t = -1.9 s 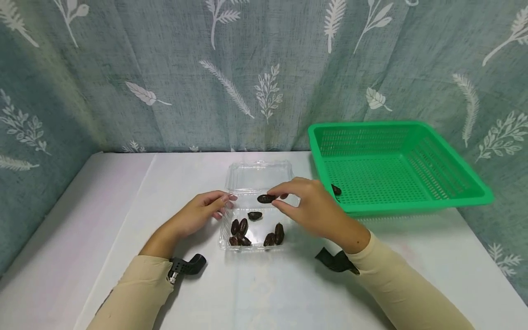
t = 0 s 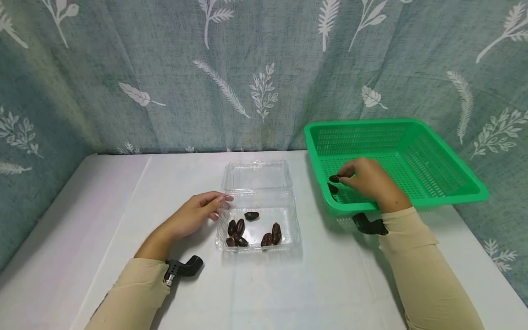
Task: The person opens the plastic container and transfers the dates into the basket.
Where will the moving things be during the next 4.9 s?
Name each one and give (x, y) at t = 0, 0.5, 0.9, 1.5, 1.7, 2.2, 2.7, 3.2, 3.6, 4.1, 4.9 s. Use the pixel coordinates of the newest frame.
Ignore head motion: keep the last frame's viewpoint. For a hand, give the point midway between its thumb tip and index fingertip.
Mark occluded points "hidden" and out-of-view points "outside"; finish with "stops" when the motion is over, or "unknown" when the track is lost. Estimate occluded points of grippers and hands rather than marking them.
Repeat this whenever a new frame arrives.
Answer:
dark brown date: (335, 178) (336, 185) (347, 187) stops
dark brown date: (240, 226) (240, 226) (240, 226) (240, 226) (240, 226) (240, 226) (240, 226) (240, 226) (240, 226) (241, 225) (249, 203)
right hand: (330, 180) (330, 182) (329, 171) (291, 172) (279, 181) (251, 205) (232, 215) (233, 219) (233, 227) (235, 226) (245, 203)

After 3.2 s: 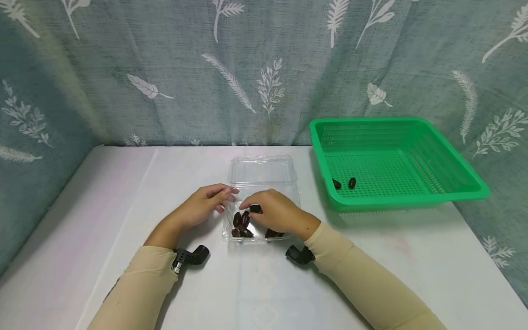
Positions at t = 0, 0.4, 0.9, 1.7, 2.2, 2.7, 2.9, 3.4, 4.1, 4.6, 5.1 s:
dark brown date: (245, 219) (245, 219) (246, 218) (255, 196) (259, 185) (303, 162) (321, 158) (360, 160) (368, 175) (365, 182) (365, 183)
left hand: (228, 191) (228, 192) (228, 192) (230, 192) (232, 197) stops
right hand: (239, 212) (238, 219) (240, 218) (252, 197) (255, 186) (297, 165) (316, 161) (353, 162) (361, 176) (358, 183) (358, 183)

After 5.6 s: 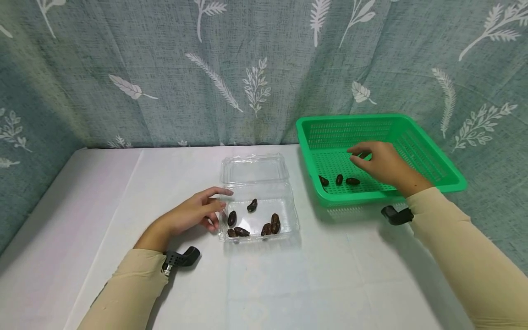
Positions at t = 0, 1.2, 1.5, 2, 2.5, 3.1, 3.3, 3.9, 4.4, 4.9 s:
dark brown date: (252, 205) (252, 205) (252, 205) (252, 205) (252, 204) (254, 206) (254, 207) (251, 203) (252, 188) (275, 165)
right hand: (340, 157) (245, 190) (244, 194) (244, 202) (245, 207) (247, 209) (247, 209) (244, 204) (247, 189) (270, 167)

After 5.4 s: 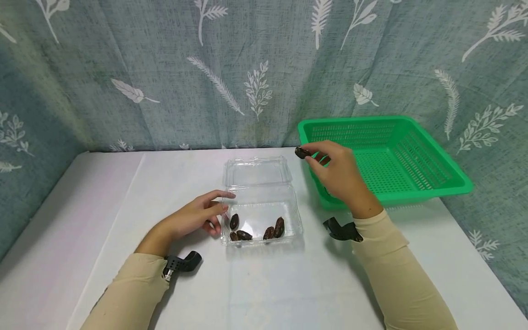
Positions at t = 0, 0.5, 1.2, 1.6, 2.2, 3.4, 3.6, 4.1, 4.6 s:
dark brown date: (302, 152) (322, 152) (334, 168) (334, 178) (335, 185) stops
right hand: (296, 154) (316, 153) (328, 168) (328, 177) (329, 166) (242, 204) (234, 207) (229, 215) (228, 221)

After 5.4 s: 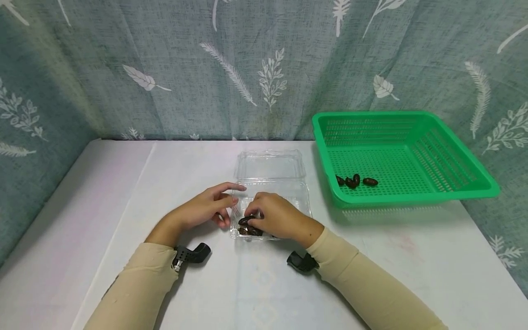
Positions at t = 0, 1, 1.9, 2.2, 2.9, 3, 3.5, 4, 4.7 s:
dark brown date: (246, 220) (251, 207) (260, 184) (265, 177) (285, 157) (287, 156) (296, 150) (311, 144) (336, 152)
right hand: (242, 220) (245, 208) (254, 186) (260, 178) (279, 159) (281, 158) (291, 152) (306, 145) (329, 153)

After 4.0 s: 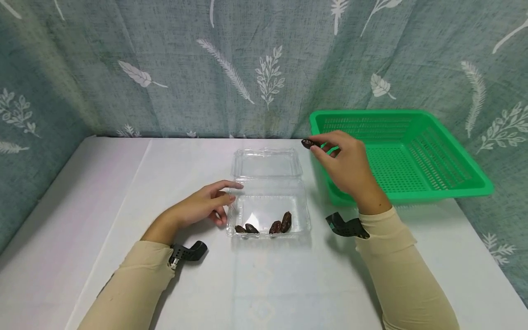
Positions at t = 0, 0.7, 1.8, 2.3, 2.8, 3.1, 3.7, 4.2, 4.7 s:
dark brown date: (309, 143) (334, 151) (351, 168) (348, 173) stops
right hand: (303, 144) (326, 152) (343, 168) (342, 172) (343, 166) (340, 156) (290, 184) (252, 202) (241, 208)

